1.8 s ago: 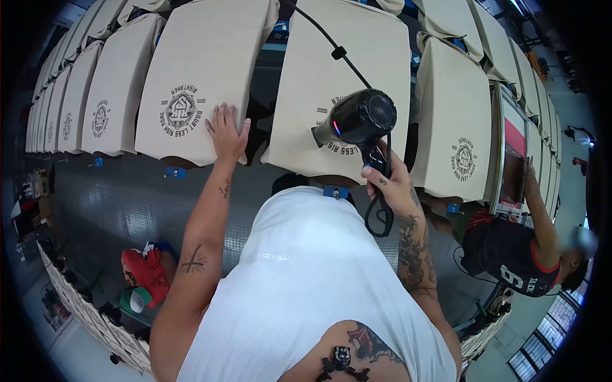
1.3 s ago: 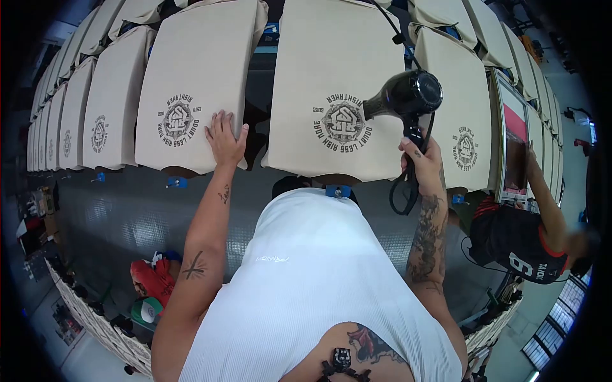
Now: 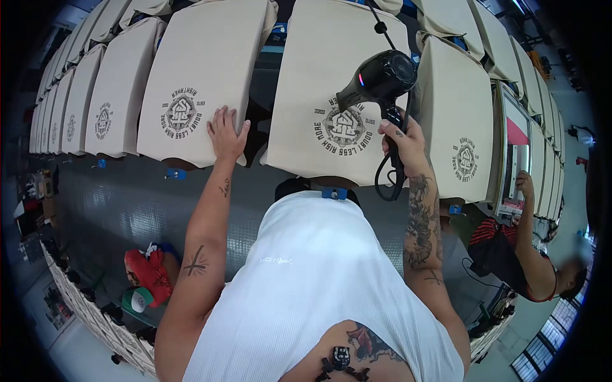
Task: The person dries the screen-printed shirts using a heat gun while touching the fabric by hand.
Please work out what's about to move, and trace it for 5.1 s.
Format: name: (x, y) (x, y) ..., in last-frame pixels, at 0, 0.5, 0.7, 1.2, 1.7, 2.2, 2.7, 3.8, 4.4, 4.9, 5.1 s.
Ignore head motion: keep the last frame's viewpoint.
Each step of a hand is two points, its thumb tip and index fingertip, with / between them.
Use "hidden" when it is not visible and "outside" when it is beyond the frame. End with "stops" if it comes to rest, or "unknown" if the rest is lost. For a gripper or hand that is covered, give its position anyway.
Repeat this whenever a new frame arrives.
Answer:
black hair dryer (heat gun): (383, 78) (399, 96) (417, 106) (354, 111) (421, 130) (402, 87) (387, 98) (420, 113) (364, 104) (424, 134) (455, 145)
right hand: (383, 121)/(383, 117) (395, 141)/(395, 129) (413, 145)/(412, 141) (360, 160)/(361, 144) (413, 171)/(416, 158) (398, 129)/(398, 125) (387, 143)/(388, 131) (415, 155)/(415, 142) (371, 153)/(370, 139) (418, 179)/(420, 162) (447, 186)/(461, 161)

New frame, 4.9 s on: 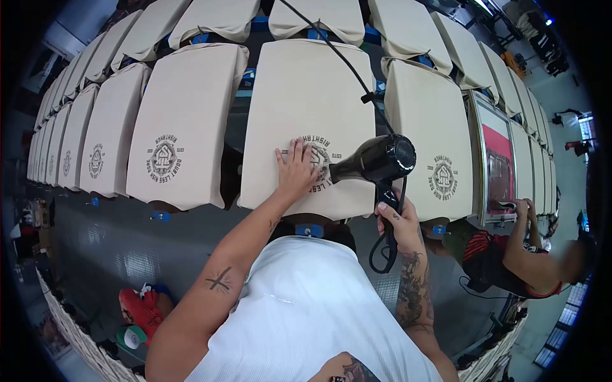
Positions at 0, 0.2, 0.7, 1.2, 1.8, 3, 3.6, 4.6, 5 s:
black hair dryer (heat gun): (383, 159) (418, 165) (465, 203) (456, 193) (327, 133) (423, 241) (414, 254) (493, 233) (507, 220)
left hand: (319, 168)/(309, 145) (331, 157)/(318, 136) (333, 163)/(315, 144) (314, 167)/(295, 150) (276, 180)/(266, 160) (345, 164)/(336, 141) (375, 171)/(363, 149) (487, 230)/(497, 207) (515, 290)/(523, 290)
right hand: (380, 205)/(384, 188) (413, 207)/(428, 180) (460, 241)/(464, 215) (449, 234)/(453, 206) (332, 184)/(341, 149) (419, 280)/(433, 248) (413, 277)/(425, 258) (489, 267)/(499, 242) (501, 250)/(502, 229)

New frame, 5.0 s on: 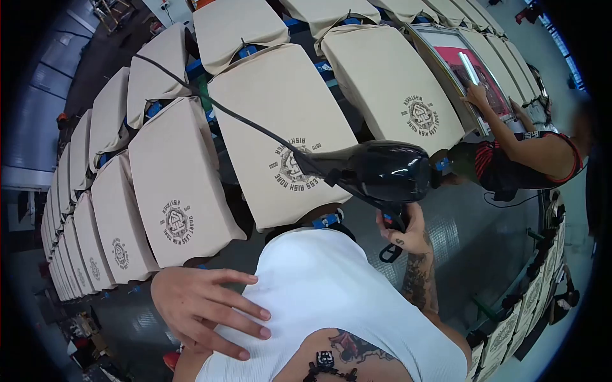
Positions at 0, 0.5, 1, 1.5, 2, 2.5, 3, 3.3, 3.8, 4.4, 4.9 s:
black hair dryer (heat gun): (384, 173) (360, 151) (324, 151) (325, 143) (325, 137) (312, 136) (302, 125) (319, 121) (338, 120) (305, 126) (324, 129)
left hand: (224, 348)/(247, 358) (239, 373)/(261, 377) (199, 343)/(204, 345) (197, 354)/(222, 343) (161, 358)/(172, 362) (177, 378)/(196, 359) outside/(204, 356) (174, 381)/(197, 364) (158, 378)/(183, 368) (167, 381)/(189, 369) (170, 370)/(192, 357)
right hand: (384, 230)/(385, 190) (372, 207)/(362, 176) (341, 204)/(332, 175) (335, 198)/(330, 165) (335, 188)/(332, 166) (329, 184)/(323, 162) (325, 175)/(319, 146) (333, 172)/(331, 149) (347, 172)/(346, 149) (323, 175)/(318, 155) (337, 181)/(331, 158)

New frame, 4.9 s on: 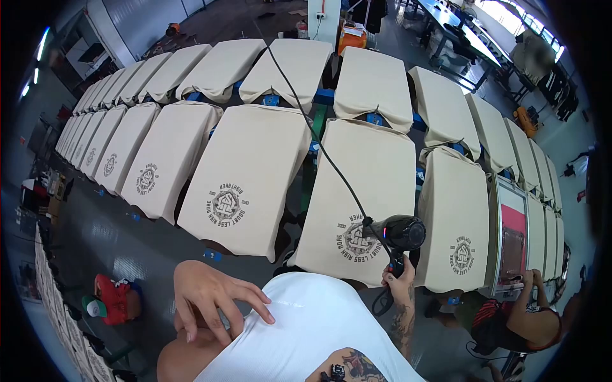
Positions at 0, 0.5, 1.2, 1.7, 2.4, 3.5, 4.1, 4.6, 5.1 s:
black hair dryer (heat gun): (402, 233) (384, 230) (418, 220) (369, 228) (426, 224) (403, 206) (419, 223) (383, 237) (400, 207)
left hand: (192, 345)/(227, 345) (225, 352)/(242, 348) (233, 341)/(235, 340) (195, 363)/(224, 363) (324, 262)/(319, 243) (327, 248)/(324, 231) (324, 250)/(323, 235) (323, 253)/(324, 238) (318, 257)/(317, 242)
right hand: (386, 273)/(391, 256) (374, 273)/(378, 255) (406, 260)/(409, 245) (368, 274)/(369, 256) (417, 251)/(415, 251) (393, 238)/(395, 235) (408, 254)/(413, 247) (377, 272)/(381, 261) (392, 239)/(396, 232)

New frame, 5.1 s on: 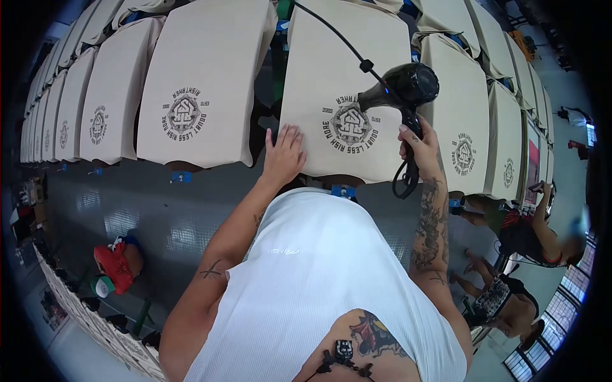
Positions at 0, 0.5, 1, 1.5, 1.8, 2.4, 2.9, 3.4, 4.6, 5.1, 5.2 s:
black hair dryer (heat gun): (407, 87) (418, 138) (374, 81) (400, 86) (383, 92) (370, 110) (428, 132) (370, 100) (483, 174) (509, 188) (513, 181)
left hand: (303, 153)/(300, 134) (315, 147)/(313, 129) (301, 150)/(298, 130) (297, 144)/(290, 123) (306, 147)/(301, 124) (309, 152)/(306, 128) (315, 152)/(312, 129) (308, 146)/(304, 124) (377, 121)/(370, 96) (415, 164)/(413, 144) (422, 168)/(422, 149)
right hand: (400, 126)/(402, 119) (409, 177)/(411, 165) (369, 128)/(373, 113) (392, 126)/(394, 118) (377, 138)/(380, 124) (368, 158)/(374, 140) (416, 170)/(417, 163) (366, 148)/(370, 133) (470, 205)/(479, 186) (500, 209)/(505, 197) (504, 201)/(509, 190)

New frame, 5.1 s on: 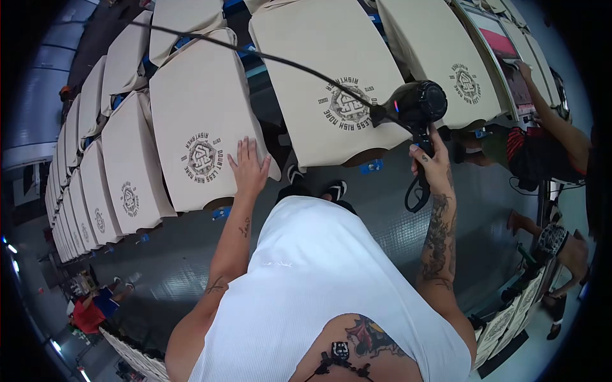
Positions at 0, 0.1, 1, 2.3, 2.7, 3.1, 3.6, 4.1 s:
black hair dryer (heat gun): (417, 104) (424, 89) (408, 86) (409, 82) (345, 61) (392, 48) (398, 88) (357, 47)
left hand: (268, 157)/(253, 140) (279, 156)/(265, 138) (316, 125)/(304, 107) (328, 128)/(313, 110) (319, 138)/(304, 121) (319, 134)/(305, 117) unknown
right hand: (412, 147)/(427, 121) (418, 130)/(431, 106) (419, 127)/(421, 99) (426, 122)/(423, 95) (368, 100)/(364, 72) (404, 84)/(406, 61) (411, 128)/(410, 101) (372, 87)/(376, 61)

